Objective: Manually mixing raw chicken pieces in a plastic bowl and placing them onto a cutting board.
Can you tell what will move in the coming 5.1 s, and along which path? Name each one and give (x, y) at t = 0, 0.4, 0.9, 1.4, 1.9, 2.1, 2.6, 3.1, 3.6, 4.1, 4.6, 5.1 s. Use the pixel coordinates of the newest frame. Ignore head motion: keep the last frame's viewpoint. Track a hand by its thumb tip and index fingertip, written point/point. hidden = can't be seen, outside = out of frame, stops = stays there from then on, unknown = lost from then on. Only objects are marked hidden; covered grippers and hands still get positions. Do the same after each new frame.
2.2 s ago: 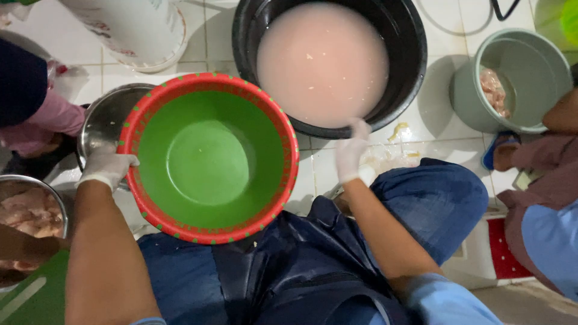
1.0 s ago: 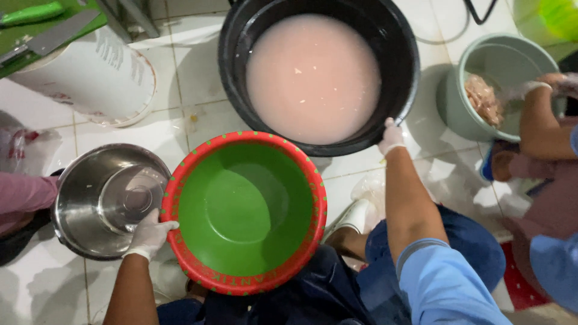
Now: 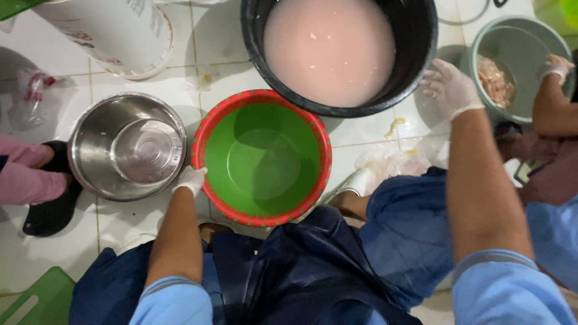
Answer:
green plastic bowl with red rim: (261, 158) (261, 170) stops
left hand: (206, 171)/(202, 172) (212, 159)/(189, 143) (170, 185)/(171, 170) (162, 174)/(155, 151) (161, 177)/(150, 156) (160, 178)/(151, 157) (166, 179)/(157, 158) (168, 179)/(161, 157) stops
right hand: (442, 66)/(435, 64) (449, 106)/(434, 102) (465, 107)/(453, 100) (416, 105)/(411, 110) (416, 108)/(405, 109) (408, 106)/(400, 109) (408, 108)/(402, 112) (415, 110)/(405, 109) (412, 106)/(401, 107) (410, 99)/(403, 106) (414, 109)/(405, 111) (407, 104)/(402, 112)

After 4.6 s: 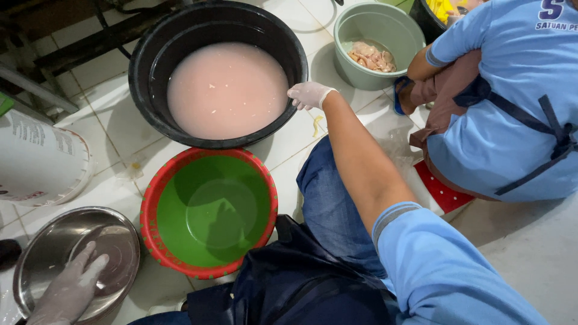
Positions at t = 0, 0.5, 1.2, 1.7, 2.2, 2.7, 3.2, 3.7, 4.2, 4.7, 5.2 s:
left hand: (105, 257)/(93, 244) (105, 256)/(94, 244) (107, 255)/(96, 242) (104, 265)/(94, 251) (99, 275)/(93, 260) (109, 255)/(101, 242) (110, 258)/(100, 245) (112, 257)/(102, 244) stops
right hand: (300, 100)/(294, 104) (287, 98)/(289, 106) (285, 101)/(286, 109) (283, 102)/(286, 109) (278, 102)/(281, 109) (290, 105)/(288, 111) (290, 105)/(288, 112) (281, 102)/(284, 110) stops

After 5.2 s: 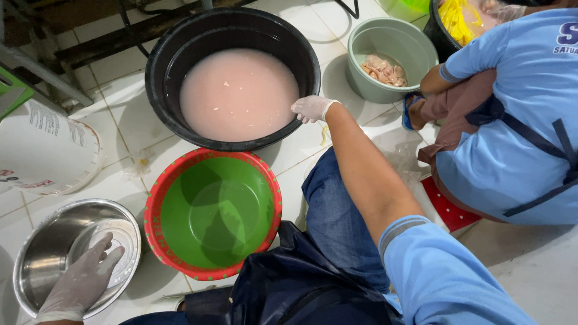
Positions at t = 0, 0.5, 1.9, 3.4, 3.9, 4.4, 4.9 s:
right hand: (293, 109)/(296, 117) (294, 109)/(297, 117) (294, 109)/(296, 118) (296, 111)/(297, 118) (303, 115)/(298, 120) (294, 110)/(295, 115) (292, 110)/(292, 110)

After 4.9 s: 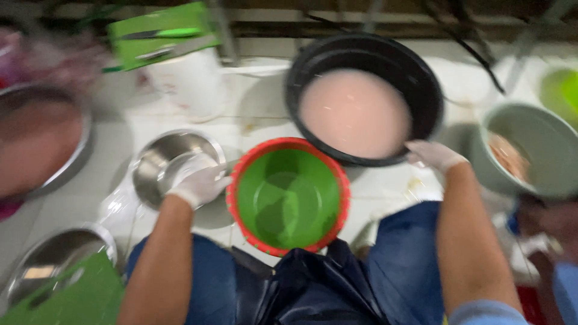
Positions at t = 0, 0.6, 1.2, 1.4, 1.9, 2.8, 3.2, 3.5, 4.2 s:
left hand: (237, 176)/(234, 162) (229, 184)/(225, 175) (227, 185)/(223, 173) (227, 185)/(224, 172) (229, 183)/(228, 172) (231, 183)/(228, 170) (230, 183)/(228, 170) (230, 184)/(225, 168) (239, 183)/(242, 175)
right hand: (408, 148)/(405, 148) (412, 150)/(412, 156) (441, 153)/(432, 156) (461, 160)/(444, 156) (471, 154)/(447, 160) (445, 153)/(436, 155) (450, 163)/(438, 153) (446, 151)/(441, 152) (451, 158)/(444, 155)

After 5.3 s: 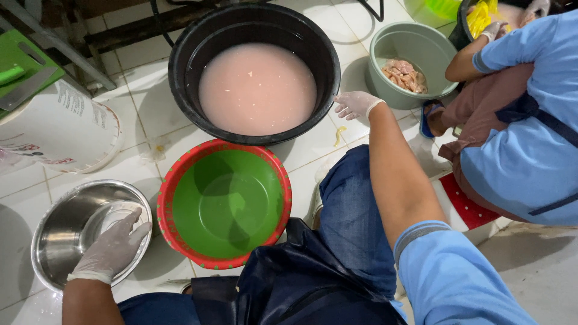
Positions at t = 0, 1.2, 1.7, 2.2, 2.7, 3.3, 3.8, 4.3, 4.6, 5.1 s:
left hand: (147, 223)/(139, 211) (81, 264)/(82, 256) (86, 262)/(82, 248) (98, 251)/(98, 240) (72, 254)/(58, 246) (32, 271)/(24, 262) outside outside outside outside
right hand: (333, 96)/(334, 104) (308, 99)/(308, 100) (302, 100)/(307, 107) (276, 143)/(266, 140) (259, 239)/(250, 229) (234, 262)/(230, 256) (53, 198)/(57, 203) outside outside outside

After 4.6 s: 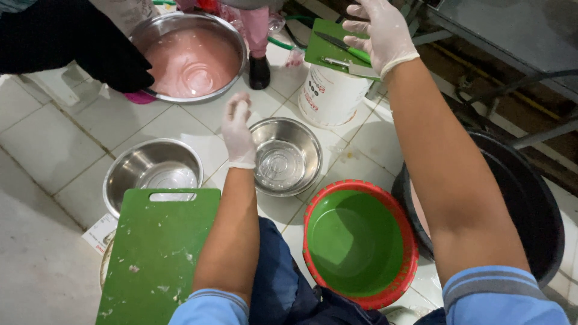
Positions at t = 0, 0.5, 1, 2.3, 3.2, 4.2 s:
large steel bowl: hidden (280, 24) (304, 70) (382, 265) (405, 247) (338, 121)
pile of raw chicken pieces: hidden (278, 40) (297, 85) (367, 256) (345, 236) (343, 235)
left hand: (243, 104)/(242, 94) (195, 40)/(206, 41) (246, 83)/(245, 75) (337, 262)/(330, 259) (367, 310)/(360, 310) (322, 158)/(313, 156)
right hand: outside/(355, 1) (363, 3)/outside (381, 75)/(383, 75) (441, 269)/(445, 270) (395, 196)/(396, 197) (449, 229)/(440, 225)

